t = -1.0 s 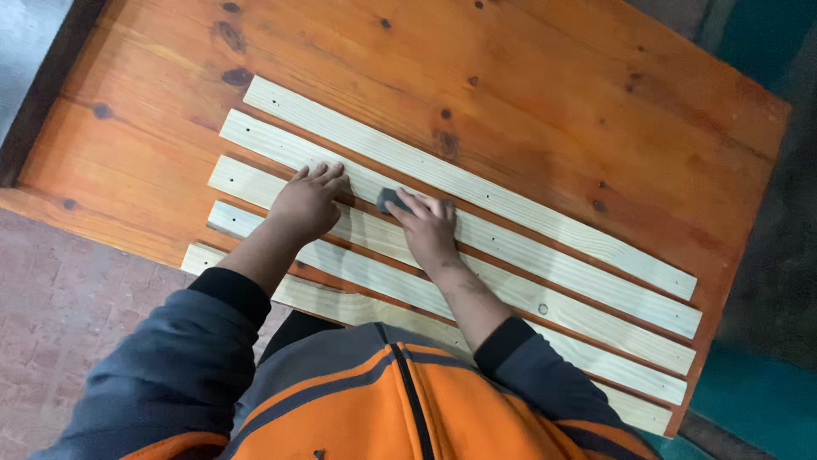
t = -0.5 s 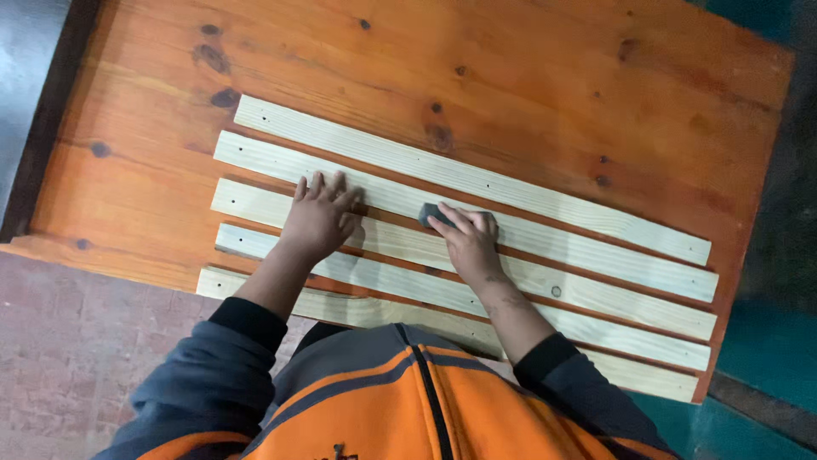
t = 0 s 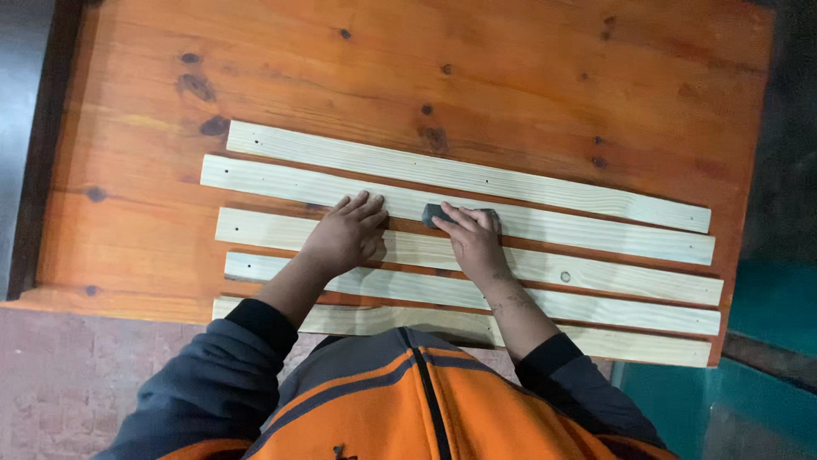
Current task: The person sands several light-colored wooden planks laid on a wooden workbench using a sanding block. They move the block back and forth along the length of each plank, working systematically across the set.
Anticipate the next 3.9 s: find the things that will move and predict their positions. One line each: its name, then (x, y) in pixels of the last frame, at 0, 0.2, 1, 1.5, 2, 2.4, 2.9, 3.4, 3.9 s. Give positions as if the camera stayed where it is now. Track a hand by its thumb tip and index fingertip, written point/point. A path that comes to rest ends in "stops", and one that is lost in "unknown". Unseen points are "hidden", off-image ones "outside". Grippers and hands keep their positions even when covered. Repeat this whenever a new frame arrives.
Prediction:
dark gray sanding block: (460, 220) (454, 216) (435, 203) (451, 205) (467, 208) (461, 213) (468, 208) (485, 211) (486, 211)
left hand: (375, 241)/(387, 214) (370, 243)/(387, 215) (369, 235)/(388, 213) (368, 240)/(386, 211) (366, 239)/(385, 212) (375, 233)/(384, 214) (379, 231)/(392, 209) (403, 240)/(422, 205) (399, 236)/(421, 204)
right hand: (452, 231)/(431, 220) (443, 229)/(423, 214) (430, 214)/(408, 200) (441, 216)/(423, 202) (460, 217)/(443, 208) (453, 221)/(437, 214) (459, 216)/(443, 207) (473, 217)/(463, 210) (471, 221)/(463, 209)

